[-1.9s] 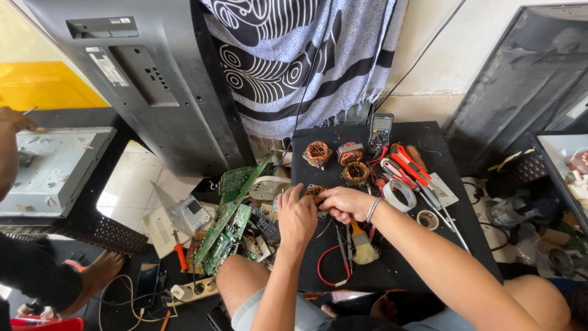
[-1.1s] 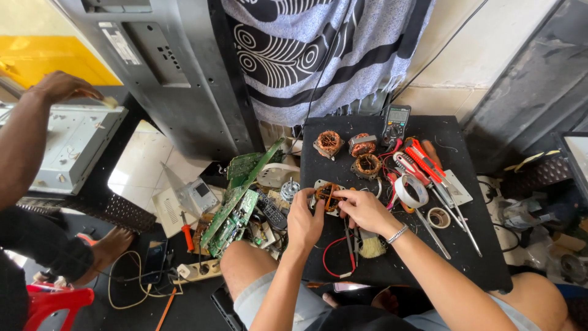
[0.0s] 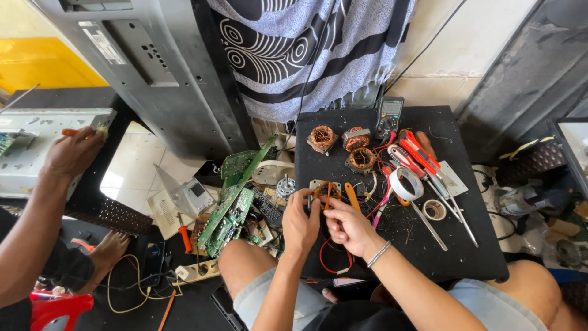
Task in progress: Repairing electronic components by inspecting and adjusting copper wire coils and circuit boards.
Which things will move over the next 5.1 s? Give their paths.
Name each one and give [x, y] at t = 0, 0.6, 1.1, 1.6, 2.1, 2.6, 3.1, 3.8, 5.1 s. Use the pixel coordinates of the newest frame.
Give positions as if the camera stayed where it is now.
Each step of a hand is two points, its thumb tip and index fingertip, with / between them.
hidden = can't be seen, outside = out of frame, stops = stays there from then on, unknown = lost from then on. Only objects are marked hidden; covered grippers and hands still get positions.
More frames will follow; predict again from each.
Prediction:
left hand: [318, 201]/[311, 193] [314, 199]/[308, 192] [319, 194]/[315, 198] [317, 190]/[313, 194] [316, 176]/[317, 190] [332, 177]/[332, 183] [307, 221]/[316, 227] [322, 190]/[319, 189] [316, 187]/[321, 189]
right hand: [326, 211]/[322, 195] [324, 208]/[323, 195] [327, 214]/[322, 195] [330, 213]/[327, 194] [321, 204]/[319, 193] [332, 169]/[326, 183] [339, 175]/[334, 175] [360, 199]/[346, 191] [336, 201]/[330, 198]

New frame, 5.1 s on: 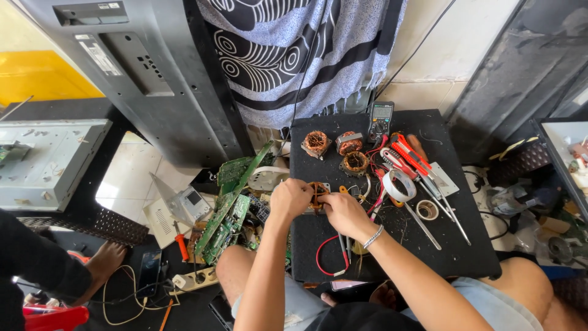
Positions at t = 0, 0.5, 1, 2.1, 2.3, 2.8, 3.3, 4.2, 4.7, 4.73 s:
left hand: [305, 191]/[310, 194] [304, 192]/[301, 194] [302, 188]/[301, 192] [308, 184]/[296, 190] [306, 182]/[309, 194] [307, 185]/[308, 192] [303, 186]/[308, 192] [305, 178]/[310, 177] [304, 175]/[305, 147] [308, 179]/[308, 153]
right hand: [325, 204]/[319, 202] [321, 220]/[319, 200] [318, 214]/[332, 211] [322, 198]/[320, 202] [322, 196]/[317, 198] [320, 198]/[312, 195] [319, 197]/[311, 191] [313, 185]/[303, 173] [336, 179]/[326, 180] [340, 179]/[330, 180]

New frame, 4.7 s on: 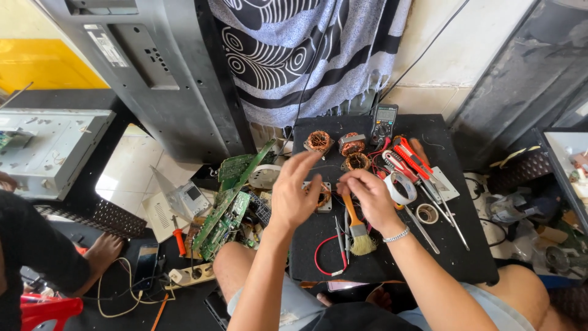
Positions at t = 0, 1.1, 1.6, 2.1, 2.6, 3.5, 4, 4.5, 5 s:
left hand: [315, 179]/[317, 153] [318, 194]/[317, 183] [318, 195]/[321, 199] [315, 191]/[318, 193] [315, 198]/[318, 193] [314, 196]/[314, 195] [313, 190]/[306, 185] [314, 190]/[303, 191] [310, 187]/[302, 191]
right hand: [347, 180]/[337, 181] [337, 234]/[329, 239] [354, 226]/[335, 227] [328, 201]/[322, 197] [333, 205]/[327, 208] [337, 193]/[329, 185] [321, 218]/[320, 218] [324, 204]/[324, 202] [320, 197]/[322, 199]

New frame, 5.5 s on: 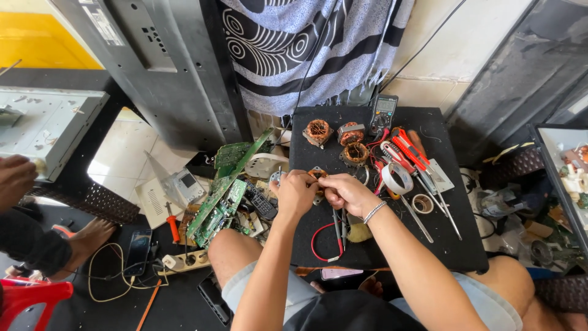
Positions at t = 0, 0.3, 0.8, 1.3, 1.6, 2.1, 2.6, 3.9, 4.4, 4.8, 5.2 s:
thin wire strand: [316, 183] [316, 180] [342, 173] [342, 168] [332, 153] [358, 180] hidden hidden [322, 161] stops
left hand: [316, 186]/[314, 183] [315, 179]/[316, 178] [312, 171]/[311, 176] [318, 183]/[318, 183] [315, 176]/[310, 183] [306, 147]/[303, 178] [315, 94]/[325, 105] [315, 183]/[314, 188] [317, 188]/[313, 182] [316, 189]/[314, 188] [318, 189]/[316, 189]
right hand: [320, 178]/[320, 186] [323, 178]/[318, 182] [369, 166]/[353, 164] [360, 172]/[351, 166] [389, 163]/[385, 153] [372, 178]/[363, 174] [316, 177]/[313, 175] [326, 182]/[317, 179] [325, 187]/[318, 188] stops

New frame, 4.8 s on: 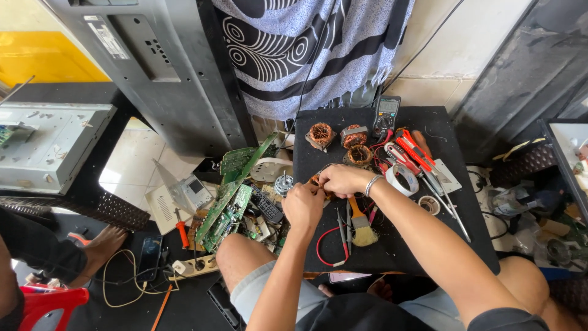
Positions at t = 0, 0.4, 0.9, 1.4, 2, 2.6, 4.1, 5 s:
thin wire strand: [325, 165] [327, 167] [333, 168] [331, 160] [325, 156] [346, 184] hidden hidden
left hand: [319, 192]/[318, 191] [322, 192]/[319, 192] [318, 188]/[316, 190] [322, 181]/[316, 193] [320, 188]/[317, 195] [316, 191]/[319, 189] [271, 127]/[271, 126] [285, 168]/[285, 163]
right hand: [329, 188]/[322, 191] [328, 187]/[323, 190] [332, 193]/[324, 191] [328, 199]/[330, 192] [326, 185]/[329, 190] [362, 182]/[355, 190] [323, 184]/[326, 187] [321, 186]/[326, 186]

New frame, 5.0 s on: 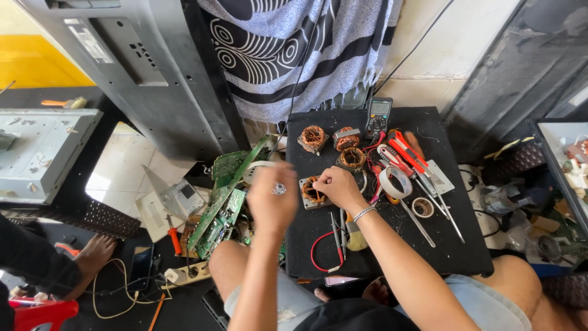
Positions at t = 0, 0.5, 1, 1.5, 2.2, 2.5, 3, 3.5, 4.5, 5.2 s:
thin wire strand: hidden hidden hidden hidden hidden hidden [320, 187] [336, 181] [317, 163] [324, 208]
left hand: [279, 171]/[279, 166] [314, 188]/[312, 185] [313, 186]/[315, 186] [310, 186]/[313, 186] [313, 190]/[316, 190] [315, 192]/[317, 192] [315, 194]/[316, 192] [317, 195]/[314, 198] [318, 191]/[316, 191] [317, 202]/[315, 200]
right hand: [316, 187]/[321, 188] [318, 185]/[319, 187] [320, 184]/[318, 184] [325, 182]/[320, 186] [326, 185]/[324, 189] [323, 189]/[319, 193] [325, 186]/[323, 188] [345, 174]/[344, 174] [351, 175]/[348, 177] [349, 197]/[344, 194]

